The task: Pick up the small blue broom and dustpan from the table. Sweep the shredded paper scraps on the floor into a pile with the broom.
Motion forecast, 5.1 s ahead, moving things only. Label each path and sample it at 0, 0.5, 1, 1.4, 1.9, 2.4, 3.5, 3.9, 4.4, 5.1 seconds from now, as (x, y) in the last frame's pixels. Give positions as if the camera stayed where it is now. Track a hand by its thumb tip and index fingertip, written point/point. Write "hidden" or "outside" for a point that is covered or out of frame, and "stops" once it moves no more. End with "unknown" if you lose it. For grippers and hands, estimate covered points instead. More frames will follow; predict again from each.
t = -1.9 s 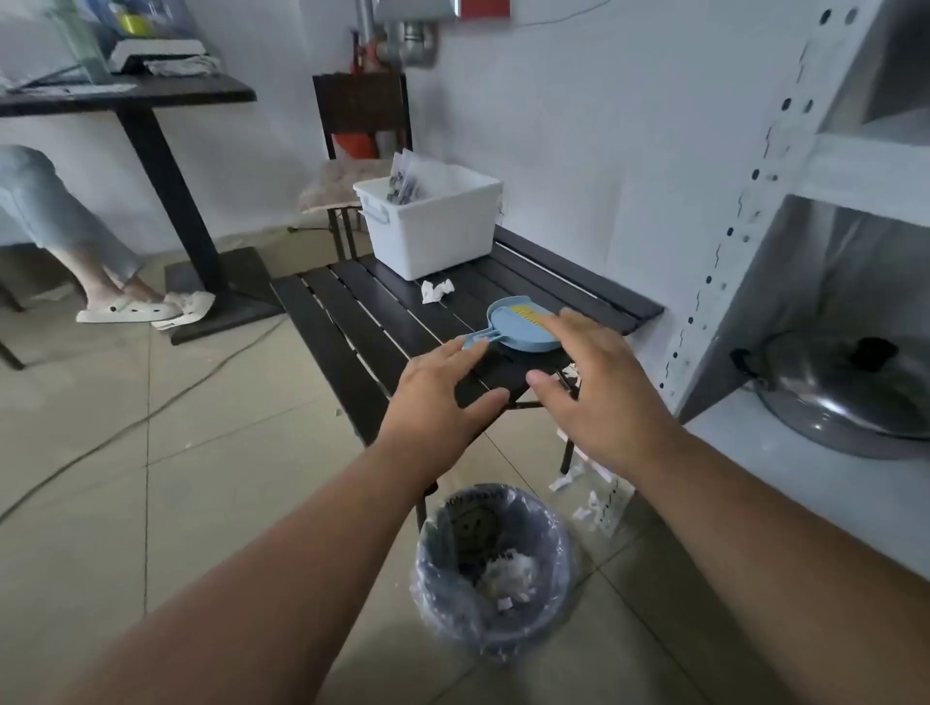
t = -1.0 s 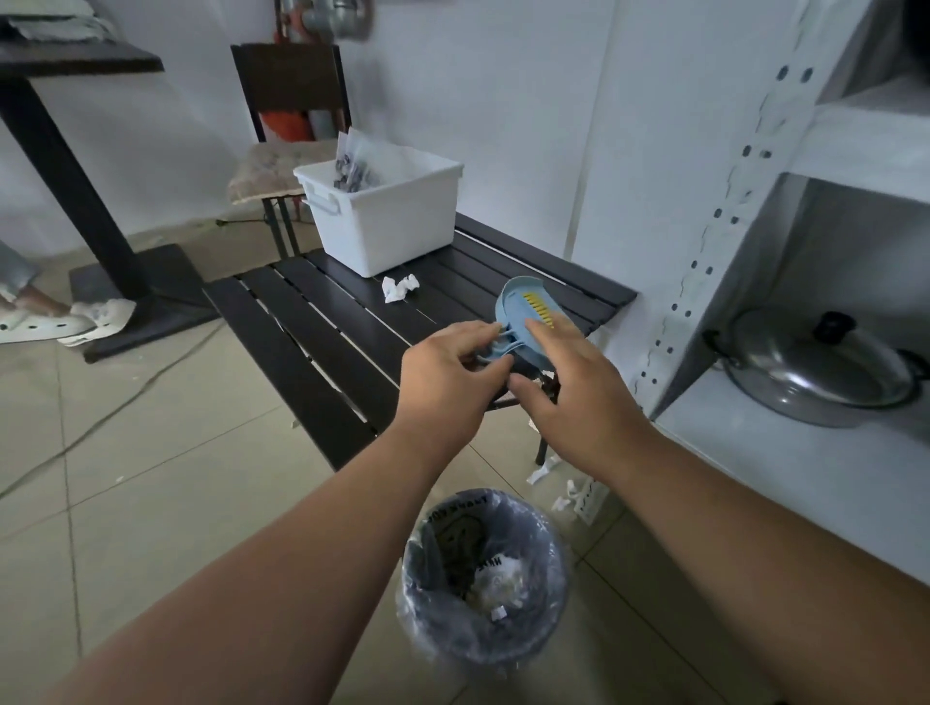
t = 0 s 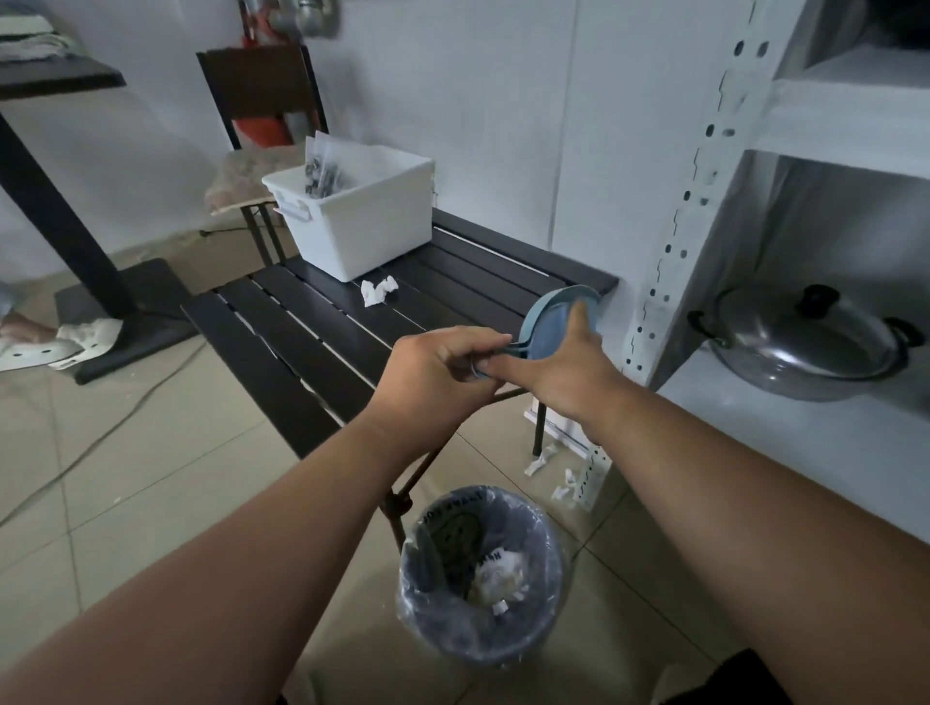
small blue dustpan: (552, 317) (555, 337) (547, 312) (523, 317) (463, 325) (476, 327) (473, 347) stops
small blue broom with yellow bristles: (552, 330) (563, 346) (594, 321) (541, 332) (557, 322) (575, 349) (560, 463) (533, 478) (546, 462) (537, 462)
left hand: (493, 375)/(504, 339) (518, 385)/(526, 348) (498, 364)/(493, 319) (461, 359)/(465, 320) (428, 351)/(423, 335) (446, 355)/(437, 324) (534, 479)/(516, 459) (545, 483)/(523, 461) (534, 471)/(521, 454) (526, 480)/(513, 477)
right hand: (479, 363)/(571, 296) (499, 368)/(567, 318) (533, 348)/(621, 276) (521, 400)/(519, 328) (618, 338)/(587, 313) (609, 358)/(608, 351) (560, 492)/(564, 487) (541, 493)/(542, 485) (550, 491)/(552, 476) (547, 497)/(543, 486)

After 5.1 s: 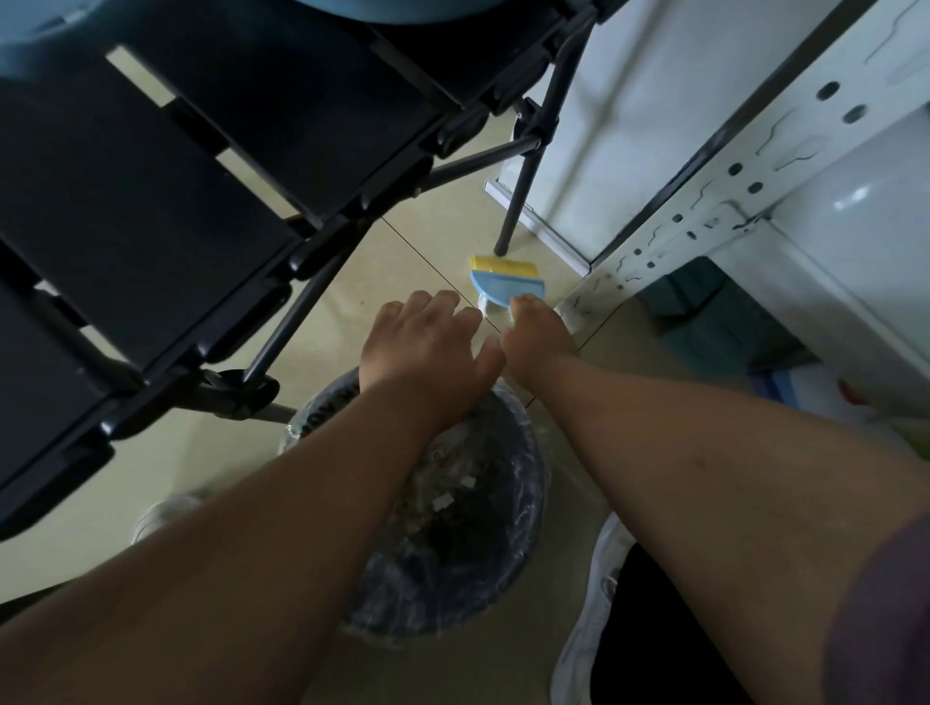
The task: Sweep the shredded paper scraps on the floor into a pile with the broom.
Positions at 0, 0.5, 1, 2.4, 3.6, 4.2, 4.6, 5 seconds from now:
small blue broom with yellow bristles: (507, 282) (501, 312) (547, 401) (550, 422) (589, 433) (604, 441) (568, 402) (504, 359)
long white paper strip: hidden hidden hidden (523, 443) (517, 436) (573, 435) (607, 434) (607, 434)
white paper scraps: hidden hidden (519, 367) (572, 384) hidden hidden (623, 397) (623, 397)
left hand: (494, 334)/(468, 317) (492, 343)/(471, 325) (485, 390)/(477, 385) (533, 401)/(528, 365) (571, 461)/(543, 423) (514, 437)/(517, 395) (479, 447)/(508, 397) (509, 390)/(507, 362)
right hand: (515, 332)/(511, 314) (505, 342)/(508, 340) (561, 435)/(567, 404) (564, 465)/(569, 445) (617, 446)/(616, 439) (639, 446)/(648, 441) (605, 443)/(603, 425) (508, 380)/(495, 373)

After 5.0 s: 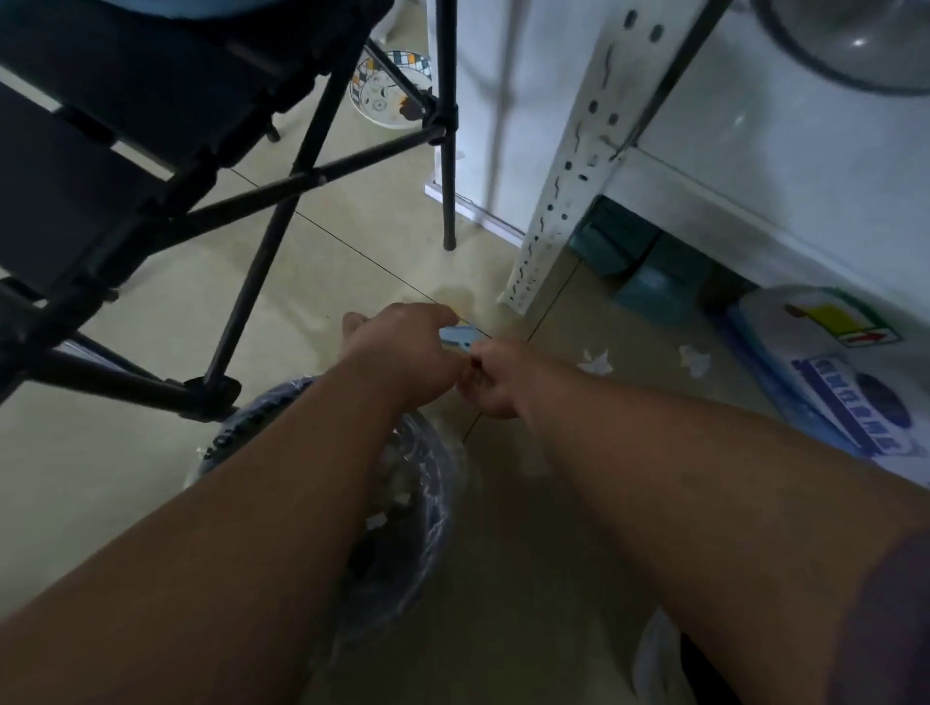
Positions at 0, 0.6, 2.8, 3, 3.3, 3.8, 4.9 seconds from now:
small blue broom with yellow bristles: (461, 336) (483, 325) (617, 413) (643, 411) (684, 410) (804, 406) (778, 443)
left hand: (457, 353)/(455, 331) (447, 345)/(451, 310) (561, 457)/(558, 404) (584, 452)/(577, 395) (682, 472)/(671, 401) outside (863, 295)/(899, 251)
right hand: (469, 355)/(456, 351) (492, 355)/(470, 353) (658, 415)/(668, 398) (670, 421)/(679, 408) unknown

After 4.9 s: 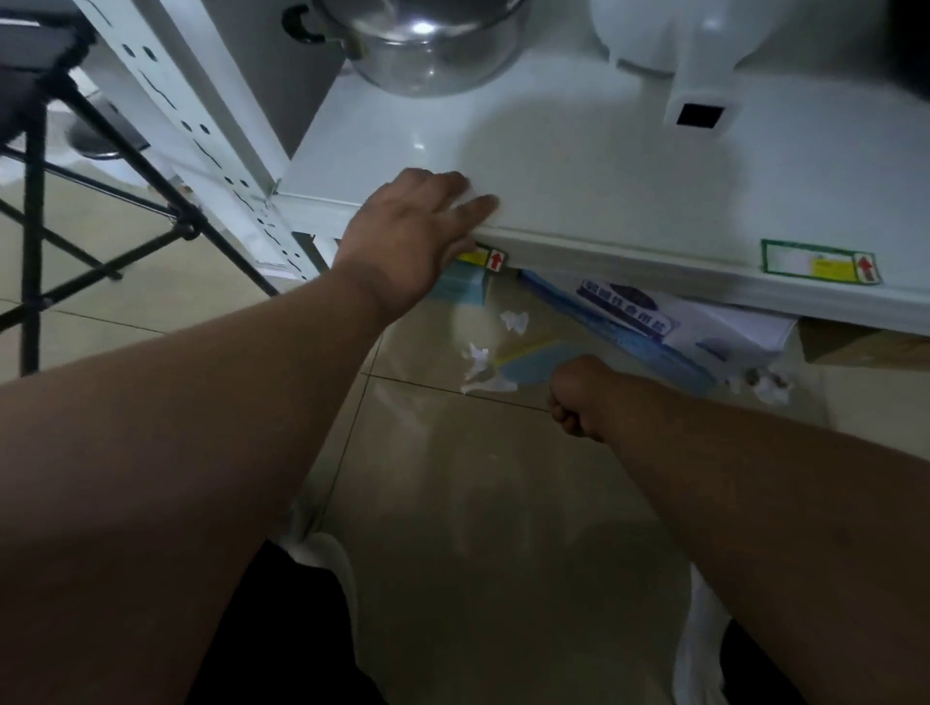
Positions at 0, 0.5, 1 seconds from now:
small blue broom with yellow bristles: (535, 359) (524, 368) (515, 375)

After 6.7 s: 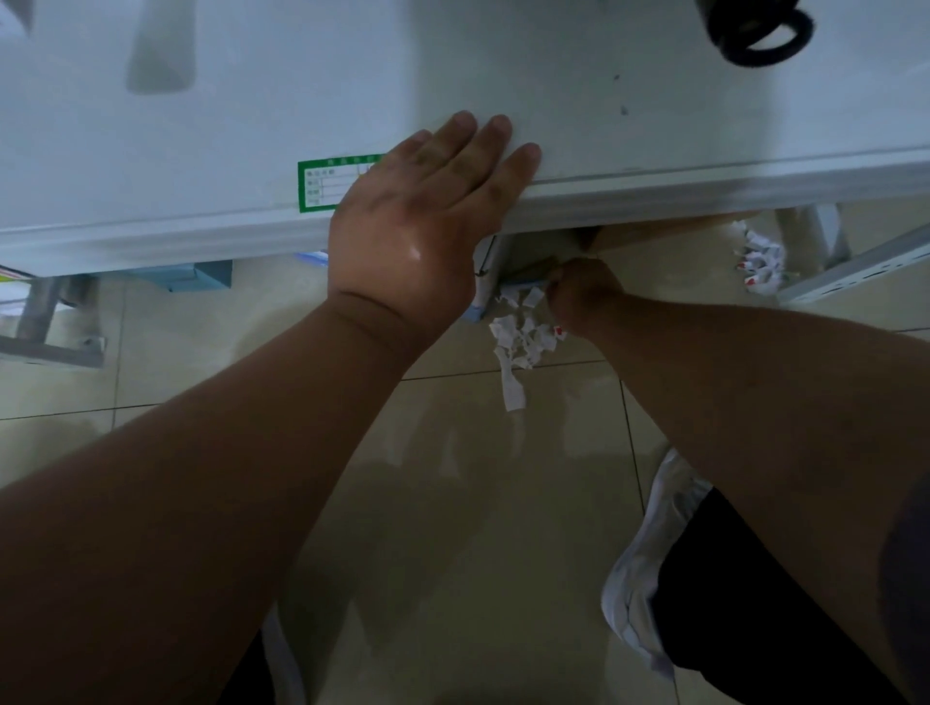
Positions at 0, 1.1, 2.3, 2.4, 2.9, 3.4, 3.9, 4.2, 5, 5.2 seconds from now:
small blue broom with yellow bristles: (529, 276) (502, 393) (492, 374) (511, 369) (514, 447) (557, 382) (775, 351) (815, 344) (817, 230) (807, 233)
white paper scraps: (509, 337) (473, 407) hidden hidden (523, 359) stops
left hand: (465, 201)/(506, 138) (470, 201)/(504, 135) (475, 202)/(510, 137) (475, 206)/(509, 137) (474, 207)/(509, 138) (473, 210)/(509, 141) (676, 323)/(728, 253) (908, 272)/outside (830, 172)/(922, 112) (825, 173)/(918, 115)
right hand: (555, 292)/(563, 286) (541, 393)/(523, 379) (527, 388)/(510, 378) (544, 381)/(530, 369) (567, 432)/(547, 430) (589, 359)/(584, 354) (858, 315)/(834, 308) (885, 360)/(866, 366) (809, 266)/(798, 240) (800, 262)/(793, 250)

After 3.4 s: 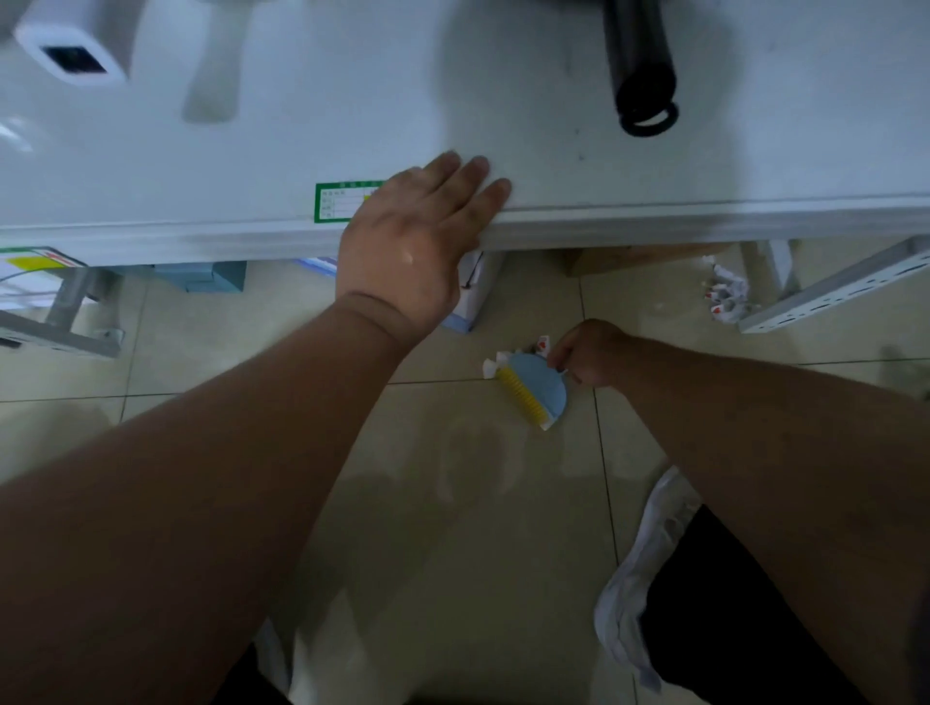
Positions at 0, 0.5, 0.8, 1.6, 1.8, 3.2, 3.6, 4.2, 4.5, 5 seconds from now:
small blue broom with yellow bristles: (533, 388) (710, 361) (757, 362) (770, 265) (763, 268) (682, 319) (734, 311) (665, 329) (708, 279) (606, 328)
red-printed paper wad: (725, 294) (725, 294) (725, 294) (728, 291) (723, 291) (700, 330) (665, 351) (665, 351) (665, 351) hidden
left hand: (456, 229)/(488, 175) (613, 325)/(655, 272) (796, 294)/(853, 244) (753, 214)/(822, 171) (749, 214)/(820, 172) (754, 213)/(823, 167) (768, 208)/(824, 165) (757, 211)/(815, 167) (736, 219)/(812, 177) (486, 276)/(545, 222)
right hand: (562, 368)/(559, 364) (775, 332)/(758, 326) (816, 378)/(801, 383) (762, 296)/(755, 274) (756, 293)/(752, 283) (704, 355)/(687, 337) (738, 344)/(728, 339) (703, 350)/(688, 351) (739, 297)/(726, 303) (626, 357)/(613, 345)

